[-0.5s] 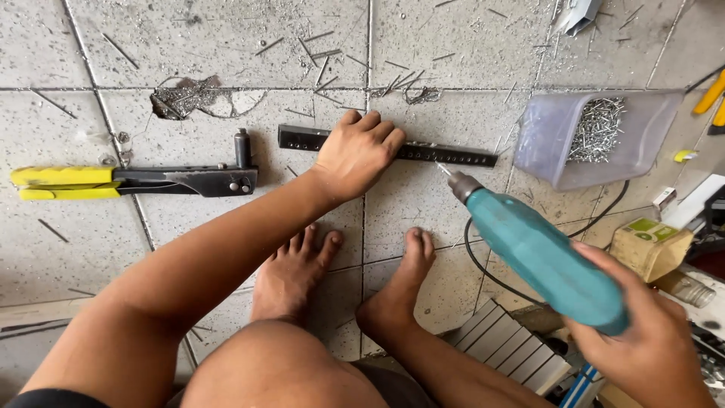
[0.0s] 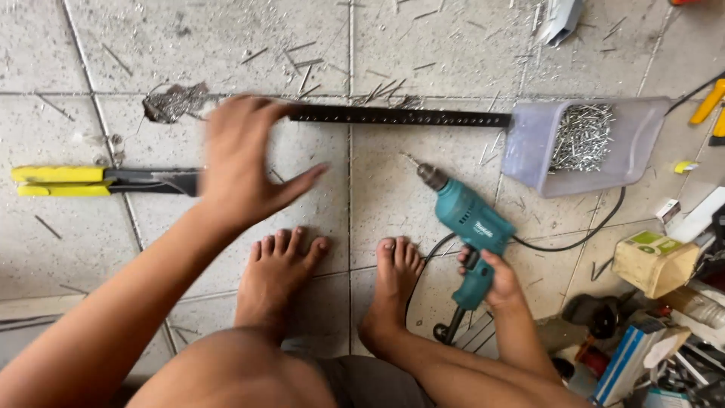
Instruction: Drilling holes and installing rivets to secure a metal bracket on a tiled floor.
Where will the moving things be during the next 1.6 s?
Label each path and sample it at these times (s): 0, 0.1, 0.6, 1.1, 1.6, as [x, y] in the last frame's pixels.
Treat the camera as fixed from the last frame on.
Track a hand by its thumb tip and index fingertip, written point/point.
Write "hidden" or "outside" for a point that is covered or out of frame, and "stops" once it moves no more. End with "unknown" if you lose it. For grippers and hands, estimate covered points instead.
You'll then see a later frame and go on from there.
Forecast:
teal electric drill: [473, 224] [475, 227] [490, 220] stops
black rivet gun with yellow handles: [130, 180] [130, 180] [215, 231] [431, 280] [487, 268]
left hand: [328, 168]/[288, 104] [270, 211]/[204, 131] [219, 236]/[197, 220] [385, 289]/[360, 265] [434, 276]/[418, 249]
right hand: [483, 257]/[469, 244] [477, 256]/[463, 242] [563, 134]/[577, 118] [554, 127]/[555, 124] [604, 131]/[613, 126]

